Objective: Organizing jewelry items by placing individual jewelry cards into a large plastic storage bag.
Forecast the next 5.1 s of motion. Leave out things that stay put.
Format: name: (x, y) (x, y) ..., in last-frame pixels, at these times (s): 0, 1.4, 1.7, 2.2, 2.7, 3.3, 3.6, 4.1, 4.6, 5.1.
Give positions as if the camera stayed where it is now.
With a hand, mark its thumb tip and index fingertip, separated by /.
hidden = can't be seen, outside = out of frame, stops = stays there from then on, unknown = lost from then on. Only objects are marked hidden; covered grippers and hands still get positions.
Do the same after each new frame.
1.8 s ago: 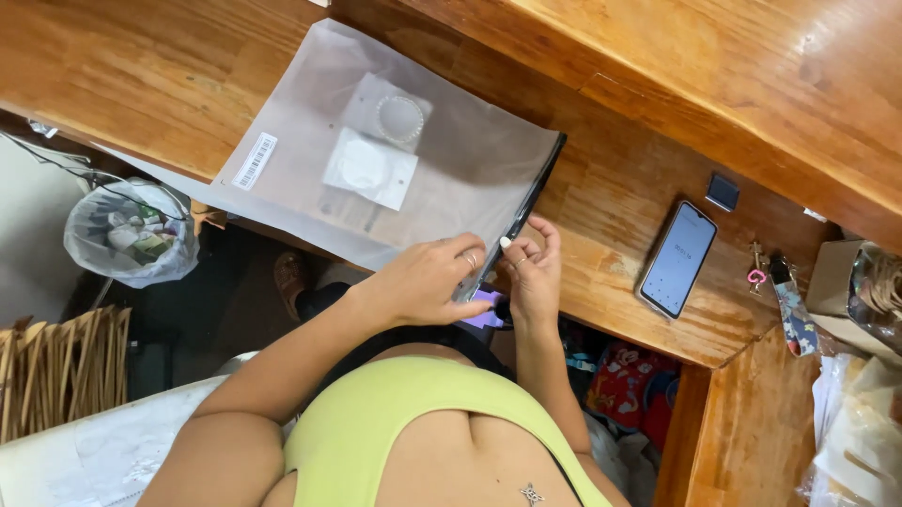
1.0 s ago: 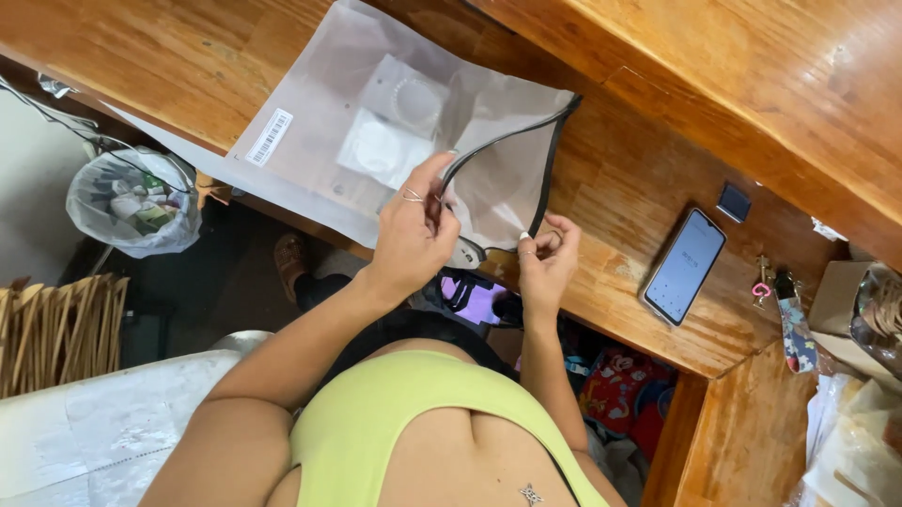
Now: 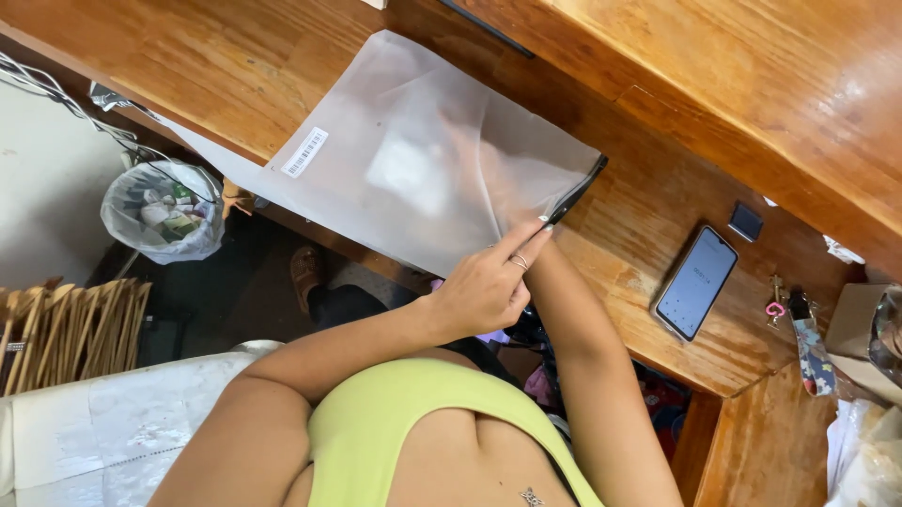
packaged bracelet on white card: (440, 120) (599, 179) (605, 158) stops
packaged bracelet on white card: (410, 172) (410, 172) (410, 172) (400, 167) (456, 191) (640, 212) (617, 222) (624, 217) (613, 222) (598, 237)
left hand: (514, 277)/(549, 231) (484, 252)/(496, 190) (490, 257)/(507, 196) (502, 266)/(540, 213) (478, 244)/(510, 191) (469, 245)/(508, 199) (470, 246)/(508, 201) (473, 242)/(508, 200) (475, 244)/(512, 200) (483, 257)/(524, 211)
right hand: (459, 175)/(464, 158) (589, 213)/(588, 183) (591, 211)/(621, 154) (499, 218)/(496, 222) (489, 219)/(489, 220) (641, 223)/(651, 218) (620, 215)/(642, 203) (594, 235)/(627, 222) (584, 246)/(600, 231) (620, 256)/(642, 239)

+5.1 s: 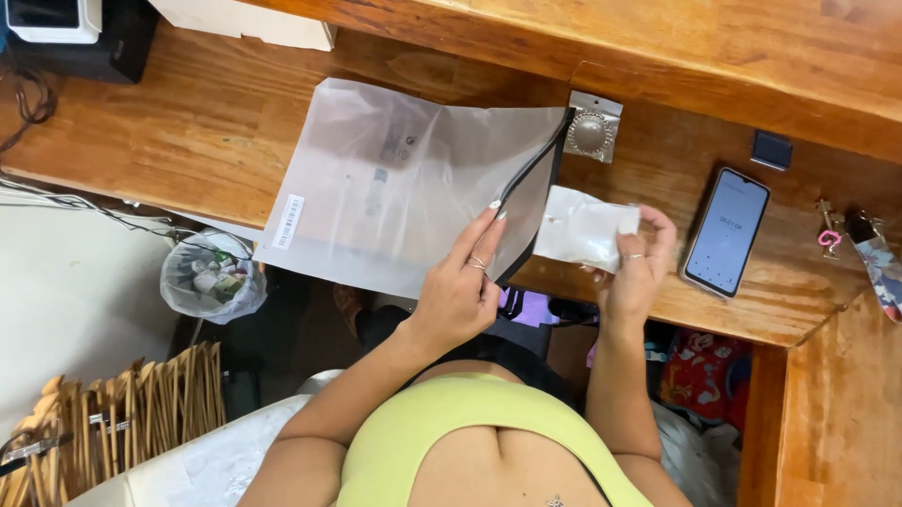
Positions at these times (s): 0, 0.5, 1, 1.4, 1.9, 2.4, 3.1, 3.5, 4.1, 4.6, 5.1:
packaged bracelet on white card: (592, 127) (592, 127) (592, 127) (592, 127) (582, 122) (608, 191) (548, 220) (440, 186) (415, 204) stops
packaged bracelet on white card: (586, 230) (415, 194) (369, 201) stops
left hand: (479, 274)/(504, 221) (492, 288)/(533, 237) (479, 278)/(514, 226) (467, 257)/(493, 222) (482, 261)/(491, 209) (486, 267)/(494, 207) (494, 277)/(511, 215) (491, 289)/(519, 225) (496, 280)/(527, 227) (536, 125)/(543, 106) (546, 101)/(551, 90)
right hand: (627, 232)/(647, 208) (450, 177)/(447, 142) (485, 243)/(488, 231) (629, 158)/(627, 144) (566, 154)/(579, 105) (620, 200)/(640, 184) (552, 224)/(564, 197) (496, 196)/(500, 177) (585, 138)/(567, 152) (561, 118)/(549, 120) (555, 134)/(568, 167)

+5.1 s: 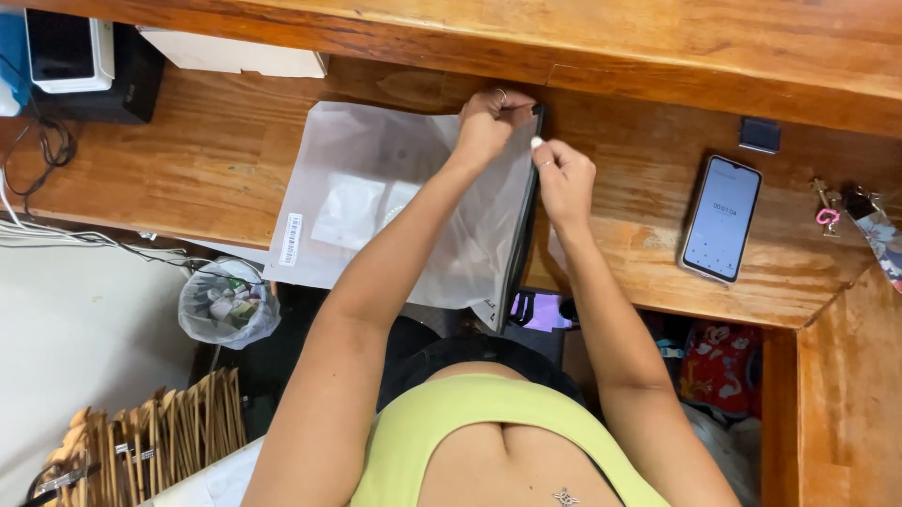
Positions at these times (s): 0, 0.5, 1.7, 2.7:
left hand: (528, 113)/(532, 102) (520, 101)/(522, 98) (483, 311)/(477, 308) (472, 316)/(451, 324)
right hand: (537, 144)/(553, 174) (499, 291)/(518, 314) (497, 287)/(494, 286) (530, 235)/(566, 193)

